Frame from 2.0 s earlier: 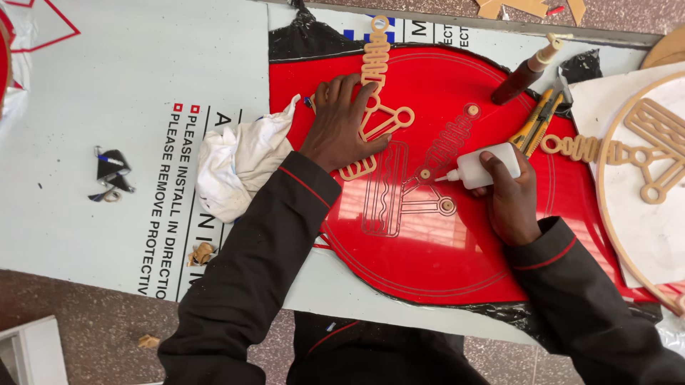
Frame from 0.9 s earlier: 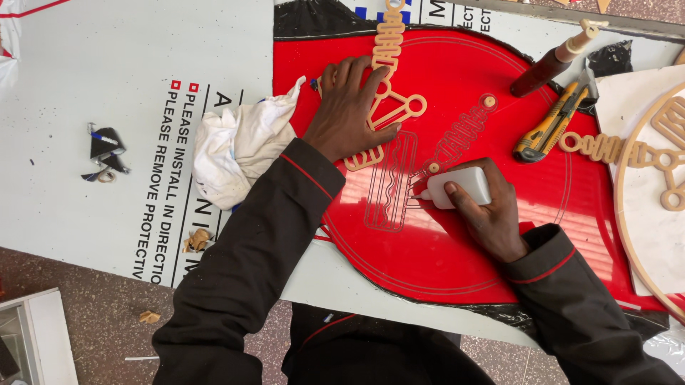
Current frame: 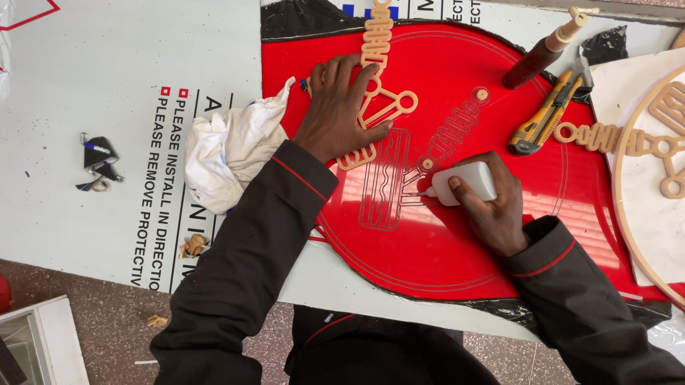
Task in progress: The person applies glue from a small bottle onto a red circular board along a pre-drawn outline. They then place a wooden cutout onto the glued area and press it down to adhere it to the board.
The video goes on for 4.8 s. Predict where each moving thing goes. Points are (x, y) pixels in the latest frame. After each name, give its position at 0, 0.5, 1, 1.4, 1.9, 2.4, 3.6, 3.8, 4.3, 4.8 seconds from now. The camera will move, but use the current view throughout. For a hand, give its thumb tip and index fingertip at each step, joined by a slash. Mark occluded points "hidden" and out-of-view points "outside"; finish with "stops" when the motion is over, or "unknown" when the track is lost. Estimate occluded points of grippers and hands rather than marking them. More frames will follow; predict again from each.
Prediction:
small white glue bottle: (462, 184) (471, 184) (478, 183) (480, 185) (476, 189) (468, 191) (447, 195) (458, 187) (498, 187) (487, 189)
right hand: (455, 178)/(465, 172) (463, 177)/(478, 171) (469, 177)/(482, 176) (470, 178)/(483, 175) (464, 183)/(478, 180) (458, 183)/(471, 181) (437, 192)/(447, 183) (455, 181)/(462, 172) (488, 180)/(488, 173) (480, 182)/(483, 175)

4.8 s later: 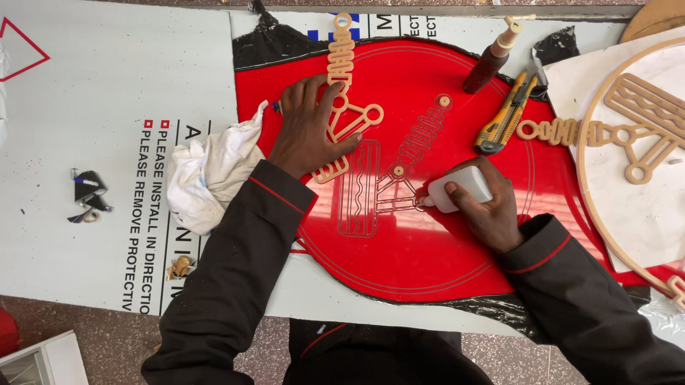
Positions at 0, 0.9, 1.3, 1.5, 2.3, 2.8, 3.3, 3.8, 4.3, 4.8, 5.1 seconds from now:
small white glue bottle: (458, 189) (463, 192) (468, 189) (471, 186) (470, 179) (463, 179) (462, 160) (445, 162) (444, 160) (441, 152) (438, 149)
right hand: (450, 183)/(453, 176) (456, 182)/(459, 180) (460, 180)/(463, 177) (462, 180)/(472, 177) (463, 172)/(476, 165) (456, 173)/(468, 166) (452, 151)/(454, 153) (433, 163)/(434, 156) (433, 160)/(434, 152) (433, 149)/(433, 144) (428, 144)/(430, 140)

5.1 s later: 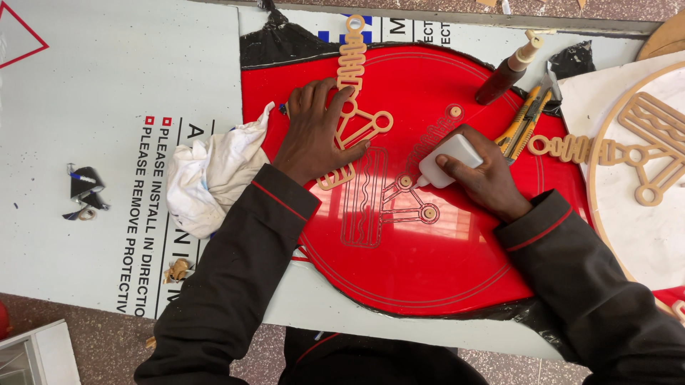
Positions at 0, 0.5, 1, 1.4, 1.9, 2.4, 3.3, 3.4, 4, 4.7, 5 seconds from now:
small white glue bottle: (448, 161) (443, 164) (447, 162) (454, 156) (451, 152) (443, 153) (436, 162) (435, 164) (451, 148) (454, 142) (455, 144)
right hand: (438, 156)/(440, 151) (433, 157)/(433, 150) (437, 156)/(438, 150) (444, 151)/(445, 145) (441, 145)/(445, 138) (429, 150)/(435, 140) (423, 164)/(425, 147) (422, 163)/(424, 145) (442, 141)/(443, 136) stops

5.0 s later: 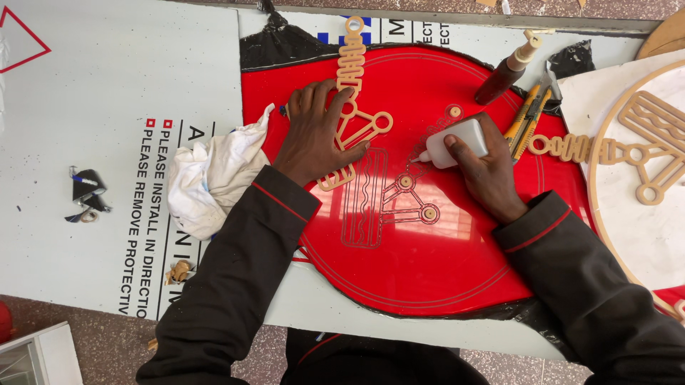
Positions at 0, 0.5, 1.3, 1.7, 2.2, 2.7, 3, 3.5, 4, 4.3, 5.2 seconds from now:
small white glue bottle: (455, 143) (458, 145) (463, 148) (461, 153) (488, 140) (470, 148) (469, 148) (472, 149) (473, 144) stops
yellow and black utility knife: (527, 123) (527, 123) (531, 121) (530, 121) (536, 112) stops
right hand: (443, 136)/(444, 133) (452, 134)/(450, 131) (461, 138)/(459, 134) (462, 144)/(463, 140) (481, 130)/(490, 128) (464, 137)/(463, 131) (460, 141)/(468, 136) (464, 139)/(471, 139) (468, 135)/(471, 135) (451, 133)/(458, 130) (458, 130)/(465, 125)

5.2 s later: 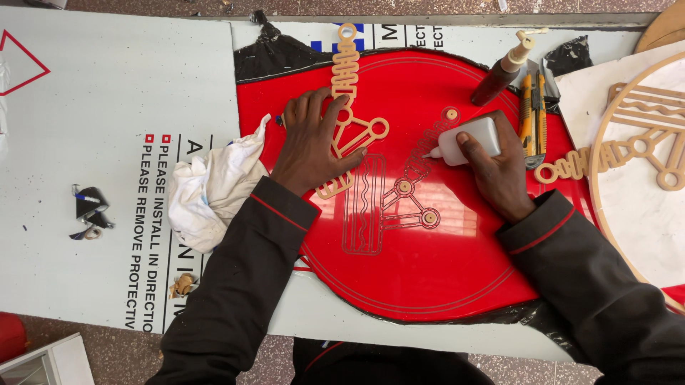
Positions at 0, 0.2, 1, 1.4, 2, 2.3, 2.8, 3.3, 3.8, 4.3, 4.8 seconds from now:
right hand: (455, 133)/(463, 128) (459, 135)/(465, 131) (445, 135)/(455, 131) (445, 135)/(455, 130) (462, 127)/(470, 125) (442, 130)/(453, 124) (449, 131)/(458, 125) (459, 128)/(468, 126) (465, 130)/(476, 128) (468, 129)/(477, 128) (464, 134)/(475, 133)

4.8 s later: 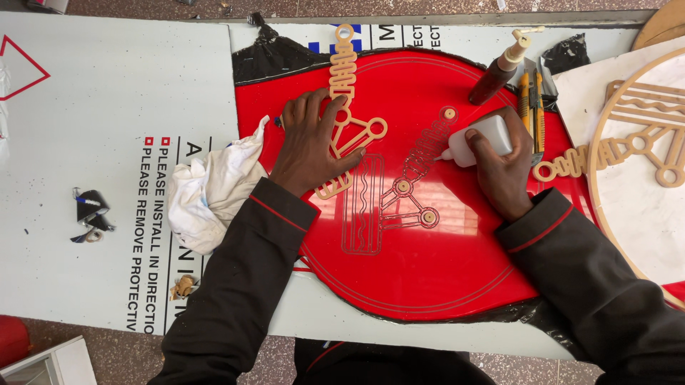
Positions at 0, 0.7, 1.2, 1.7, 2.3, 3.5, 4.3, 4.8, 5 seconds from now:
small white glue bottle: (478, 142) (480, 134) (474, 137) (468, 135) (463, 132) (476, 132) (483, 135) stops
right hand: (461, 133)/(472, 131) (475, 126)/(485, 123) (468, 126)/(480, 126) (459, 126)/(471, 126) (455, 125)/(466, 122) (477, 122)/(486, 122) (484, 121)/(493, 125) (486, 129)/(494, 129) (483, 127)/(492, 128)

